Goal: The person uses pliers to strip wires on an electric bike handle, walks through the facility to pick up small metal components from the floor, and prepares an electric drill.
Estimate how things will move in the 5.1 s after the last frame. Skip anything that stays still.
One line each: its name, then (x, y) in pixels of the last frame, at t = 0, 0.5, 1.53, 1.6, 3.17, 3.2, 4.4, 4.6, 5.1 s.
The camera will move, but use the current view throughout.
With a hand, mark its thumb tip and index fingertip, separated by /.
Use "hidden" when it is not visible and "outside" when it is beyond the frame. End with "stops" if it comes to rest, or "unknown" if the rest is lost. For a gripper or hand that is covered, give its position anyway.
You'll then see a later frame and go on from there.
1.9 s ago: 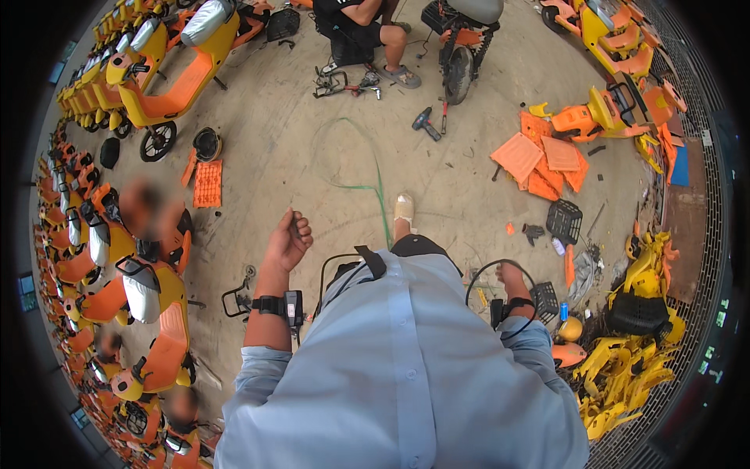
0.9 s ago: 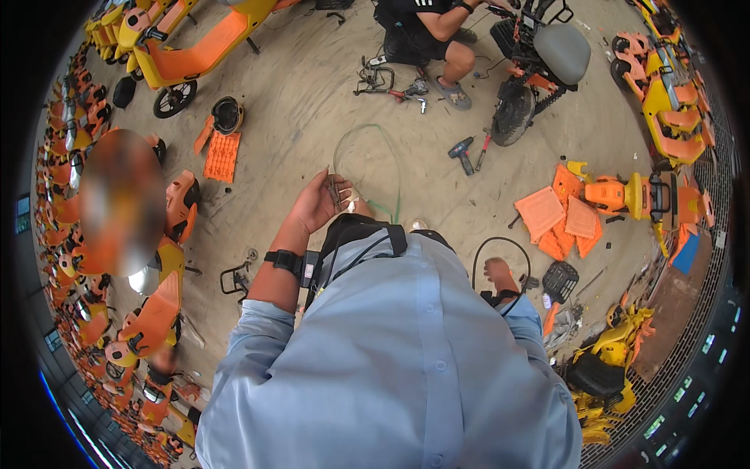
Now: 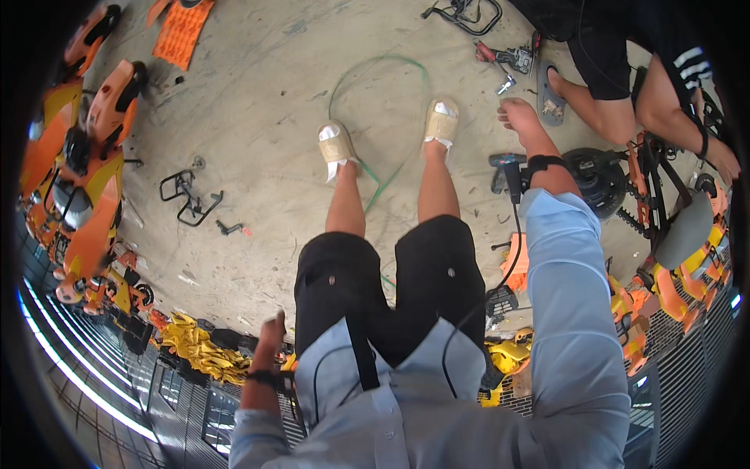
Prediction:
left hand: (282, 313)/(283, 335) (324, 339)/(327, 348) (252, 244)/(265, 257) (235, 206)/(249, 219) unknown
right hand: (502, 100)/(500, 103) (481, 54)/(483, 64) unknown

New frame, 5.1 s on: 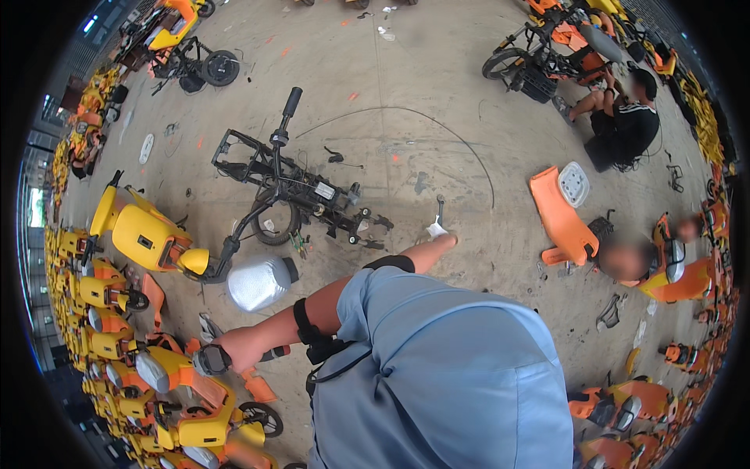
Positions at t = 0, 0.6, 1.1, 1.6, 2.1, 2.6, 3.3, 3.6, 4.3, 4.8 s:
gray cordless drill with red base: (220, 358) (188, 277) (223, 285) (231, 297) (209, 295) (222, 237) (213, 223) (222, 230) (219, 225) (196, 275)
left hand: (281, 406)/(285, 406) (256, 388)/(259, 388) (242, 392)/(243, 396) (188, 312)/(191, 320) (186, 274)/(187, 283) (206, 213)/(204, 221) (275, 211)/(272, 217) (275, 205)/(273, 212) (261, 186)/(261, 195) (290, 204)/(289, 212)
right hand: (239, 368)/(221, 361) (192, 298)/(184, 282) (229, 298)/(231, 282) (238, 298)/(234, 292) (218, 296)/(211, 287) (212, 239)/(217, 237) (205, 233)/(224, 209) (212, 227)/(234, 202) (217, 220)/(221, 206) (195, 266)/(204, 264)

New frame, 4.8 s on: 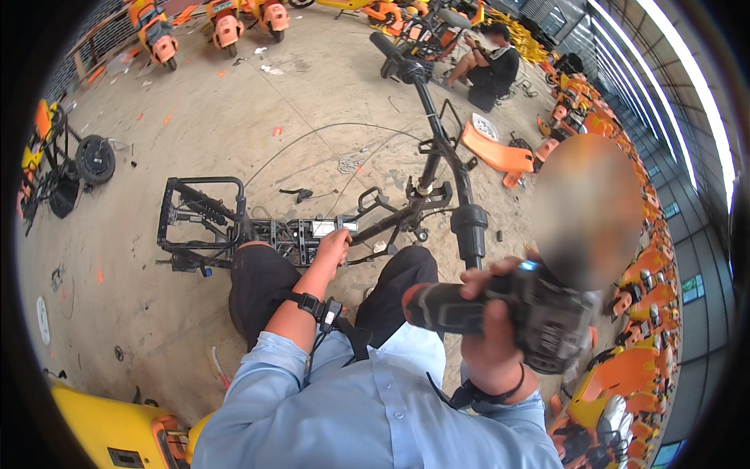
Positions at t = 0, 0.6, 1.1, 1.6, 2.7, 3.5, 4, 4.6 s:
gray cordless drill with red base: (521, 311) (526, 257) (571, 220) (577, 201) (501, 296) (446, 315) (416, 306) (412, 303)
bunch of small metal bits: hidden hidden hidden hidden hidden (384, 260) (368, 267) hidden
metal screwdriver bit: hidden hidden hidden hidden (504, 238) (433, 258) (398, 264) (395, 273)
left hand: (345, 228)/(348, 242) (345, 229)/(346, 238) (303, 220)/(306, 229) (267, 220)/(274, 226) (349, 235)/(353, 240) (383, 236)/(397, 239) (369, 240)/(384, 245) (404, 282)/(406, 272)
right hand: (489, 309)/(529, 252) (490, 257)/(525, 230) (549, 209)/(565, 193) (560, 192)/(566, 178) (476, 289)/(487, 275) (423, 311)/(428, 291) (400, 320)/(400, 292) (419, 312)/(392, 295)

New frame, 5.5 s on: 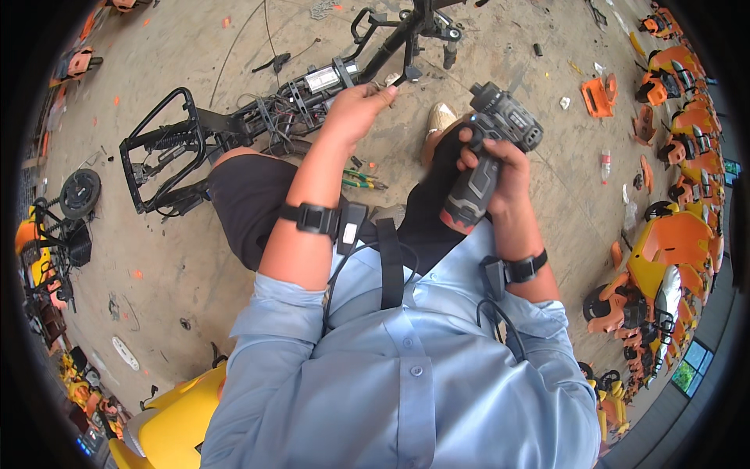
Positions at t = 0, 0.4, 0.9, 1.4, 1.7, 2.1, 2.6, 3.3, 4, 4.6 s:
gray cordless drill with red base: (492, 141) (478, 146) (474, 139) (450, 167) (445, 168) (443, 168) (446, 168) (439, 168) (440, 168) (465, 163)
bunch of small metal bits: hidden hidden (361, 116) (361, 128) (362, 135) (360, 133) hidden hidden hidden hidden
slim metal driver bit: hidden hidden hidden (391, 124) (397, 129) (397, 125) (400, 123) (383, 131) (379, 133) (413, 125)
left hand: (397, 87)/(390, 103) (373, 149)/(357, 149) (363, 88)/(382, 94) (401, 129)/(387, 102) (409, 139)/(392, 117) (406, 135)/(391, 116) (398, 117)/(394, 116) (397, 147)/(396, 126) (393, 143)/(393, 129) (420, 134)/(418, 121)
right hand: (491, 144)/(470, 122) (476, 144)/(459, 126) (470, 143)/(452, 124) (453, 197)/(414, 156) (449, 194)/(408, 158) (446, 194)/(407, 157) (445, 191)/(410, 157) (433, 193)/(405, 159) (438, 194)/(409, 154) (455, 189)/(431, 148)

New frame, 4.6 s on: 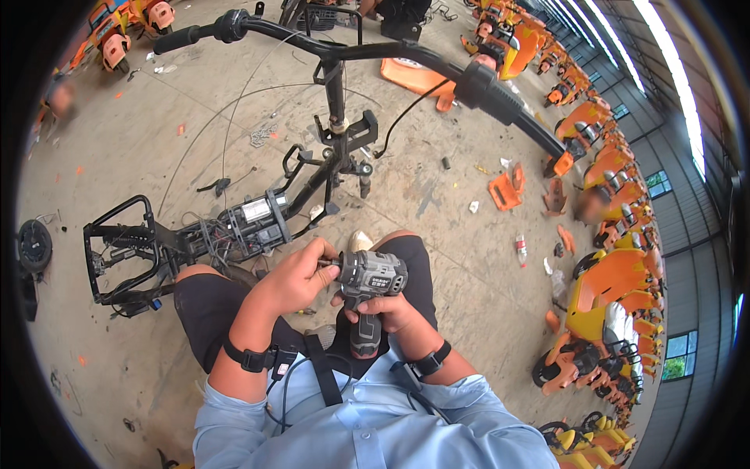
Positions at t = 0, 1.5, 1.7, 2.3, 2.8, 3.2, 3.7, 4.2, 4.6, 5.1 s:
gray cordless drill with red base: (370, 287) (455, 236) (452, 235) (489, 213) (491, 203) (475, 194) (465, 192) (452, 183) (451, 182) (463, 178)
slim metal driver bit: (328, 261) (444, 169) (442, 167) (501, 134) hidden hidden hidden hidden hidden hidden
left hand: (334, 268)/(332, 258) (433, 159)/(440, 164) (433, 155)/(442, 161) (440, 149)/(456, 157) (433, 136)/(466, 136) (425, 131)/(466, 135) (413, 124)/(439, 134) (396, 121)/(419, 130) (390, 126)/(409, 125) (461, 104)/(491, 66)
right hand: (364, 308)/(344, 278) (416, 240)/(439, 208) (417, 233)/(432, 211) (475, 201)/(490, 175) (467, 188)/(481, 164) (438, 191)/(462, 163) (430, 184)/(454, 161) (423, 171)/(433, 159) (421, 170)/(434, 156) (424, 180)/(438, 162)

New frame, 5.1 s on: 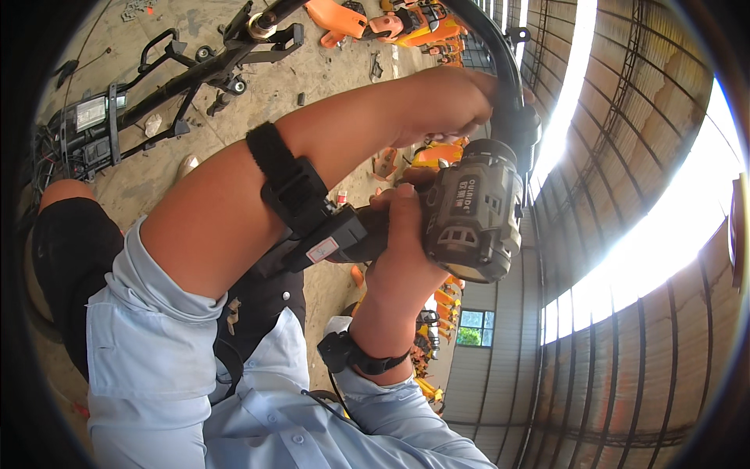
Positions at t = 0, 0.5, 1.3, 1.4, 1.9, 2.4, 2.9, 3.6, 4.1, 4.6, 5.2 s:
gray cordless drill with red base: (457, 215) (456, 216) (413, 239) (380, 254) (265, 227) (229, 236) (267, 227) (263, 220) (254, 213) (251, 212) (246, 247)
bunch of small metal bits: hidden hidden hidden hidden hidden hidden hidden (91, 188) (157, 222) (167, 205) (174, 194)
slim metal driver bit: hidden hidden (467, 148) (419, 156) (231, 166) (166, 196) hidden hidden hidden hidden hidden
left hand: (470, 120)/(513, 105) (472, 127)/(525, 111) (426, 131)/(444, 123) (391, 137)/(401, 148) (245, 192)/(247, 159) (196, 216)/(192, 183) unknown
right hand: (403, 190)/(424, 173) (399, 188)/(416, 177) (360, 209)/(399, 178) (328, 237)/(353, 193) (270, 254)/(228, 204) (240, 271)/(182, 226) (271, 238)/(236, 197) (268, 216)/(245, 182) (260, 210)/(237, 179) (256, 209)/(233, 178) (240, 270)/(206, 218)

